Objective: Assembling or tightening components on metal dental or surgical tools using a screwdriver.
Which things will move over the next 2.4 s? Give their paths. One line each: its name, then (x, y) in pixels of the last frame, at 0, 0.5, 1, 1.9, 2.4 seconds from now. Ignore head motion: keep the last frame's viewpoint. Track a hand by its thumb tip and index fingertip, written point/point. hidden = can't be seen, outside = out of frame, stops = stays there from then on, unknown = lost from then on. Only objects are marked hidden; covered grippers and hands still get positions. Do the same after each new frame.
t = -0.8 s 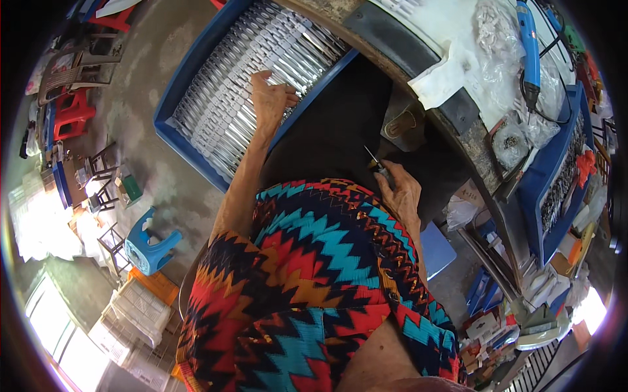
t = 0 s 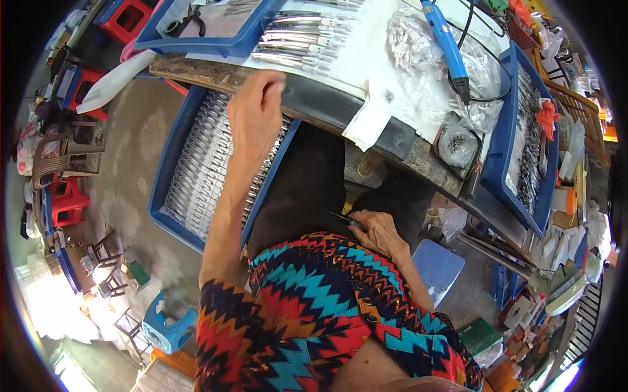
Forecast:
small screwdriver: (352, 222) (352, 219) (351, 217) (350, 215) (371, 213)
left hand: (278, 84)/(280, 78) (299, 61)/(304, 54) (293, 49)/(300, 40) (353, 146)/(357, 148) (354, 148)/(357, 152)
right hand: (352, 227)/(355, 219) (351, 224)/(355, 217) (350, 224)/(354, 217) (350, 223)/(353, 213) (369, 222)/(365, 210)

